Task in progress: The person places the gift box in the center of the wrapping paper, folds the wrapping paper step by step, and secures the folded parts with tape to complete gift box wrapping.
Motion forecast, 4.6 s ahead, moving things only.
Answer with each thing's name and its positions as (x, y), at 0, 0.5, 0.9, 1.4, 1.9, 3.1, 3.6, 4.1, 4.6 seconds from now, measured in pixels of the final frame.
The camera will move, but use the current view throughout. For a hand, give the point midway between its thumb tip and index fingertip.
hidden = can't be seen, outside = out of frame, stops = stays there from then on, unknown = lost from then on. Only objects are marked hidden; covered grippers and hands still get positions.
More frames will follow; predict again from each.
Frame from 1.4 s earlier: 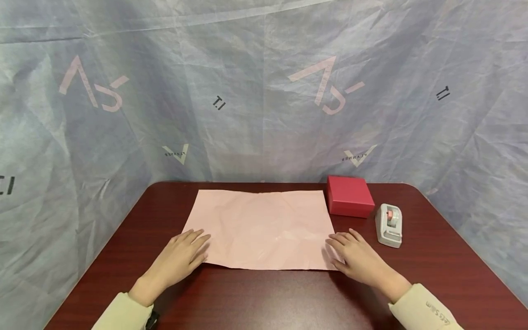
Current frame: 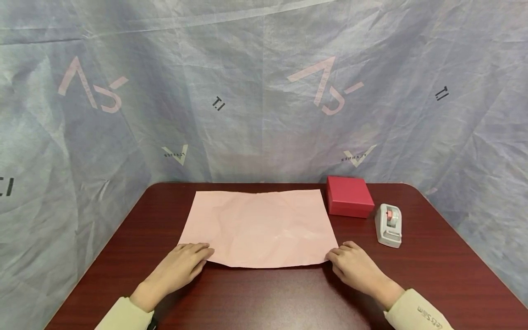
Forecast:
pink wrapping paper sheet: (258, 229) (261, 233) (261, 243) (261, 248) (260, 241) stops
left hand: (209, 257) (206, 261) (203, 273) (199, 289) (203, 287) (262, 226) (292, 208) (314, 201) (331, 207)
right hand: (333, 262) (336, 266) (338, 279) (344, 286) (338, 291) (353, 218) (363, 204) stops

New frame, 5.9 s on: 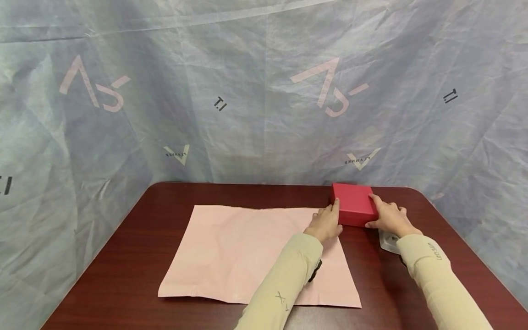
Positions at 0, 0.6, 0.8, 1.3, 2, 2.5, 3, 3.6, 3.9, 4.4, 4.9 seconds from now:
red gift box: (354, 204) (354, 207) (353, 207) (354, 208) (347, 202) (333, 201) (306, 205) (269, 218) (260, 224) (257, 234) (256, 237)
left hand: (341, 212) (338, 212) (338, 212) (339, 211) (334, 204) (318, 205) (291, 209) (253, 224) (243, 231) (240, 242) (237, 245)
right hand: (370, 210) (368, 212) (368, 212) (368, 212) (363, 207) (347, 206) (321, 211) (284, 224) (274, 230) (271, 241) (271, 244)

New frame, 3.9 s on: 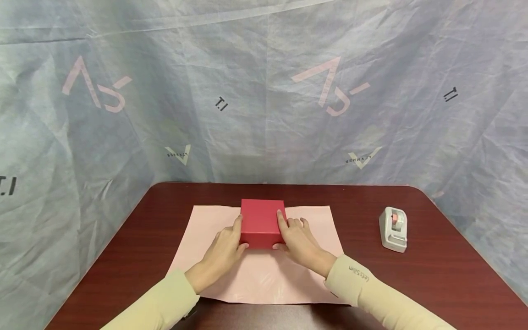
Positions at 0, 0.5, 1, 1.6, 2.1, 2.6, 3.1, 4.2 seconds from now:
pink wrapping paper sheet: (262, 258) (262, 258) (262, 258) (263, 267) (280, 265) (293, 261) stops
red gift box: (262, 224) (259, 234) (258, 236) (262, 234) (280, 232) (294, 228) stops
left hand: (245, 230) (242, 241) (240, 245) (243, 241) (261, 238) (276, 234) (275, 233) (280, 223)
right hand: (276, 229) (274, 240) (274, 243) (279, 242) (297, 239) (311, 234) (309, 233) (370, 243)

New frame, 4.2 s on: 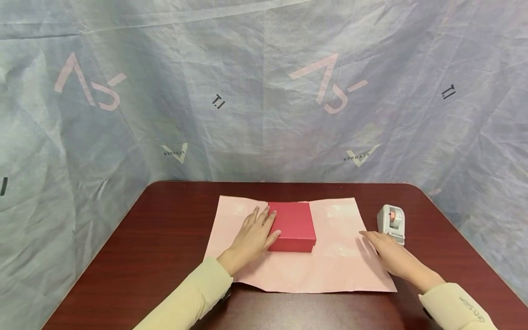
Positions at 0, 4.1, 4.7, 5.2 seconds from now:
pink wrapping paper sheet: (290, 259) (280, 262) (281, 268) (284, 274)
left hand: (278, 222) (282, 227) (290, 243) (295, 258)
right hand: (368, 241) (321, 221) (315, 213) (313, 213)

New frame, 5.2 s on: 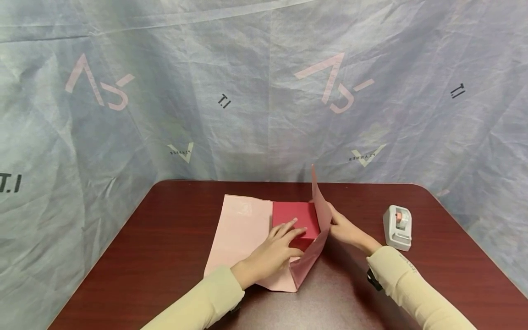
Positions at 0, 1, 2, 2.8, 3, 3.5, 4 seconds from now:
pink wrapping paper sheet: (289, 273) (307, 259) (282, 257) (277, 256) (268, 252) (292, 260) (291, 250)
left hand: (299, 257) (311, 280) (326, 287) (315, 288) (309, 280) (289, 235) (281, 234)
right hand: (318, 213) (317, 215) (315, 211) (314, 209) (315, 208) (313, 204) (308, 209)

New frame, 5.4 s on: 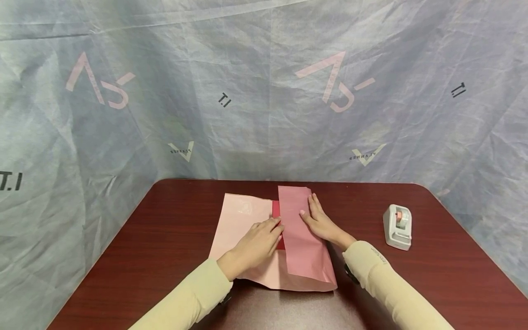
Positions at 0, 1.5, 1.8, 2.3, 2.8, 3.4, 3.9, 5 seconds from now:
left hand: (283, 232) (283, 232) (283, 234) (283, 235) (283, 237) (292, 242) (287, 247) (323, 289)
right hand: (308, 205) (321, 237) (319, 227) (307, 214) (302, 212) unknown

